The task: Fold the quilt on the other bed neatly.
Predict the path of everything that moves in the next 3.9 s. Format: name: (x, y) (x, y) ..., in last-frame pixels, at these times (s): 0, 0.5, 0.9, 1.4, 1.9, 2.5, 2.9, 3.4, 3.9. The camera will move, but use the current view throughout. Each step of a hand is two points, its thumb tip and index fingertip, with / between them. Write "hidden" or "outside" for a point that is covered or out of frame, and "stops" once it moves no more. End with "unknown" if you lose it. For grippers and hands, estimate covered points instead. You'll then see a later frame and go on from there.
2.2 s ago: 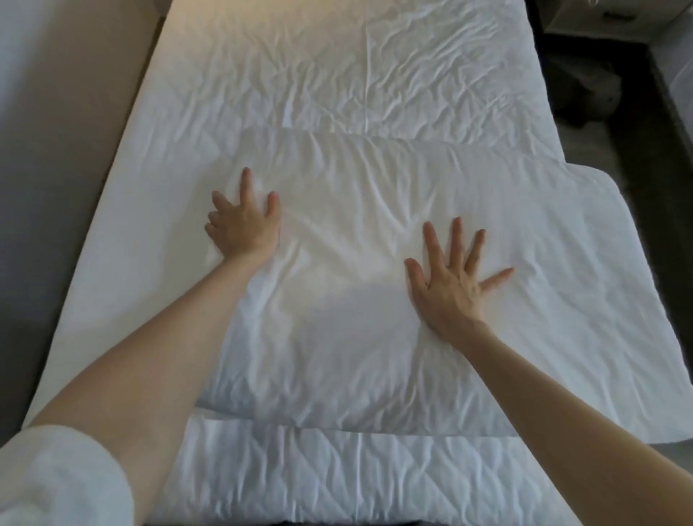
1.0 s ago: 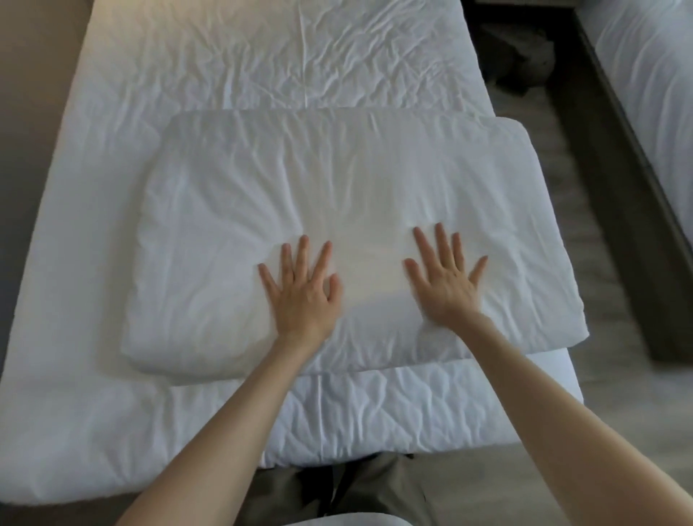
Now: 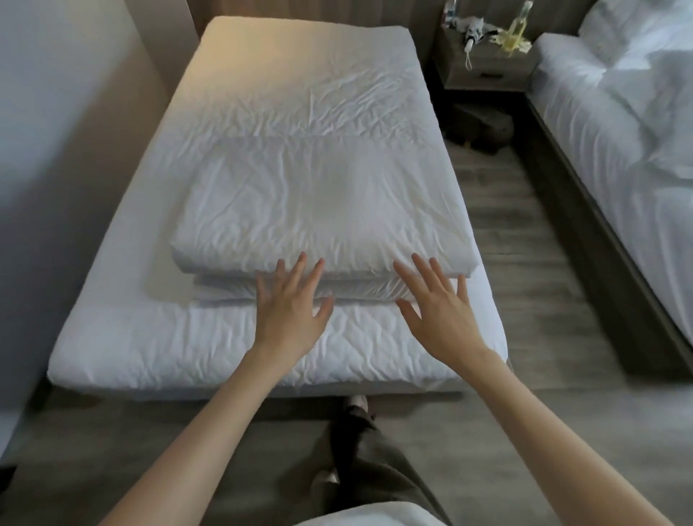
folded white quilt: (325, 208) (325, 208) (325, 208) (325, 208) (325, 208) (325, 208) (325, 208) (346, 209) (350, 208)
left hand: (332, 293)/(320, 254) (432, 340)/(422, 285) (580, 316)/(560, 270) (623, 243)/(596, 209) (569, 163)/(542, 143) (524, 205)/(501, 200) (489, 253)/(470, 245) (449, 256)/(435, 273) (443, 259)/(428, 284)
right hand: (400, 299)/(398, 259) (508, 337)/(516, 286) (644, 326)/(645, 278) (688, 231)/(682, 187) (614, 126)/(599, 97) (509, 127)/(488, 109) (468, 152)/(447, 133) (432, 169)/(417, 152) (432, 164)/(418, 158)

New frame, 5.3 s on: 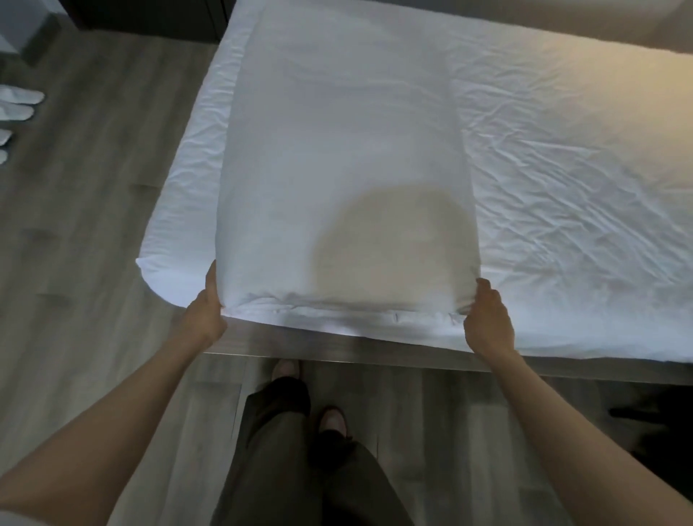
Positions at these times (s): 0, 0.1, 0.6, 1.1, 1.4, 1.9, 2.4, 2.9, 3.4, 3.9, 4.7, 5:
folded white quilt: (349, 146) (348, 149) (351, 156) (343, 160) (343, 169) (347, 170) (421, 256) (627, 301) outside outside outside outside
left hand: (220, 317)/(220, 259) (203, 306)/(212, 262) (259, 135)/(222, 135) (280, 117)/(239, 136) (278, 126)/(244, 145) (269, 112)/(242, 130) (350, 156)/(311, 179) (618, 189)/(528, 199) outside outside outside outside
right hand: (476, 316)/(478, 283) (465, 316)/(470, 285) (447, 172)/(473, 172) (423, 146)/(461, 168) (424, 152)/(456, 182) (437, 149)/(447, 183) (549, 248)/(554, 293) outside outside outside outside outside

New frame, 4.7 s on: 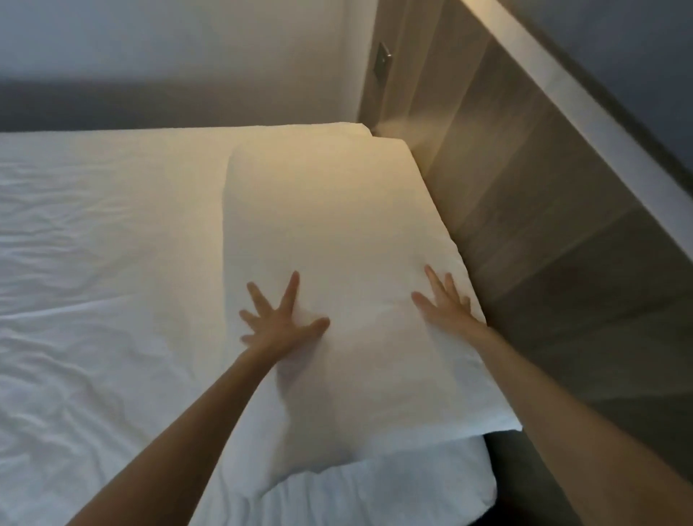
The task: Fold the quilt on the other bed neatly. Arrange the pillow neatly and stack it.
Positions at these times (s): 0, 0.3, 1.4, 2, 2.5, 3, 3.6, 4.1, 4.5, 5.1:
left hand: (333, 319)/(297, 273) (342, 301)/(318, 266) (299, 468)/(285, 401) outside unknown
right hand: (413, 292)/(424, 269) (386, 301)/(398, 271) (407, 454)/(442, 410) unknown

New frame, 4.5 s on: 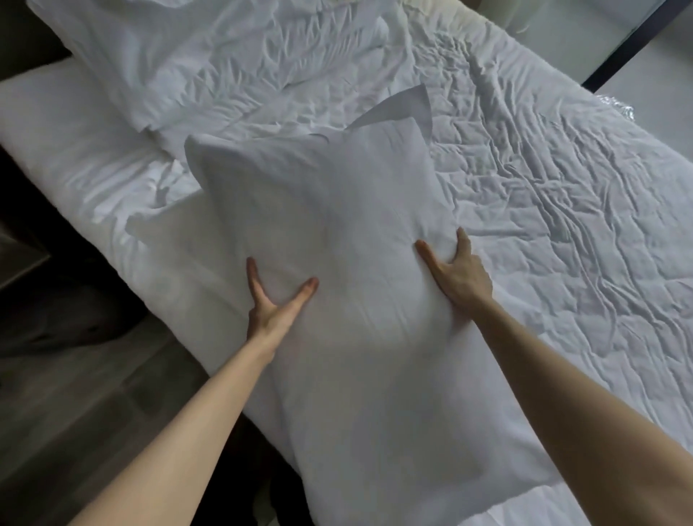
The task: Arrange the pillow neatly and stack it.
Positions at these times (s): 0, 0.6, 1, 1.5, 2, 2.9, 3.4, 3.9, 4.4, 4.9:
white pillow: (374, 304) (204, 462) outside hidden hidden hidden hidden hidden outside outside
left hand: (312, 279)/(249, 259) (122, 356)/(44, 340) outside unknown
right hand: (419, 239)/(459, 231) (334, 251)/(378, 253) outside unknown

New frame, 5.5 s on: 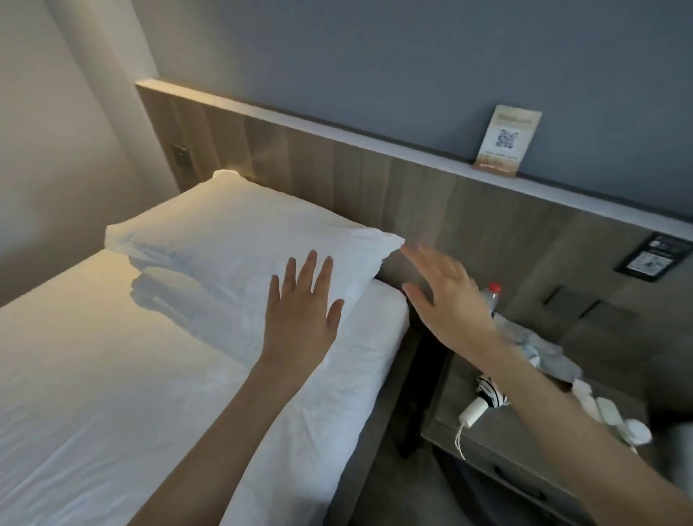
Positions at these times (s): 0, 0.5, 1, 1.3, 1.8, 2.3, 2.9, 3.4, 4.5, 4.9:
white pillow: hidden hidden hidden hidden hidden hidden hidden hidden outside (360, 300)
left hand: (342, 297)/(328, 254) (661, 522)/(662, 450) outside outside unknown
right hand: (407, 285)/(407, 247) outside unknown

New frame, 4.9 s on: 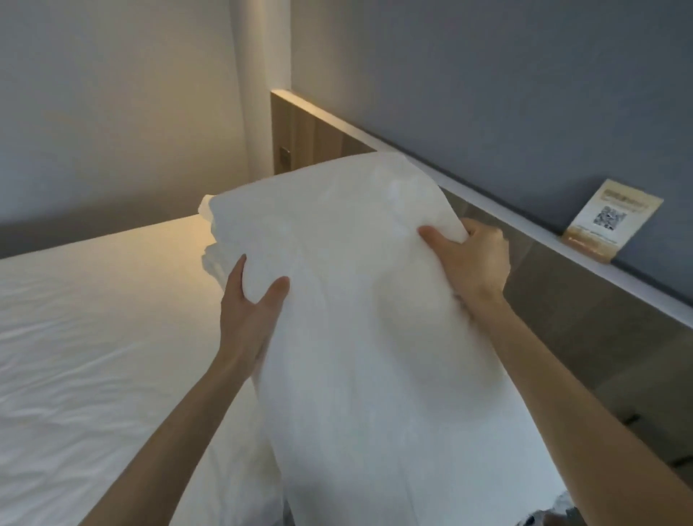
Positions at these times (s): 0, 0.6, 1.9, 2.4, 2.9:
white pillow: (374, 325) (344, 226) (348, 240) (341, 240) (341, 240)
left hand: (283, 276)/(247, 251) (299, 171)/(280, 153) (372, 227)/(361, 210) (367, 233)/(359, 214) (371, 212)/(358, 183)
right hand: (424, 225)/(440, 242) (360, 167)/(363, 154) (386, 226)/(384, 212) (411, 230)/(415, 216) (410, 205)/(413, 179)

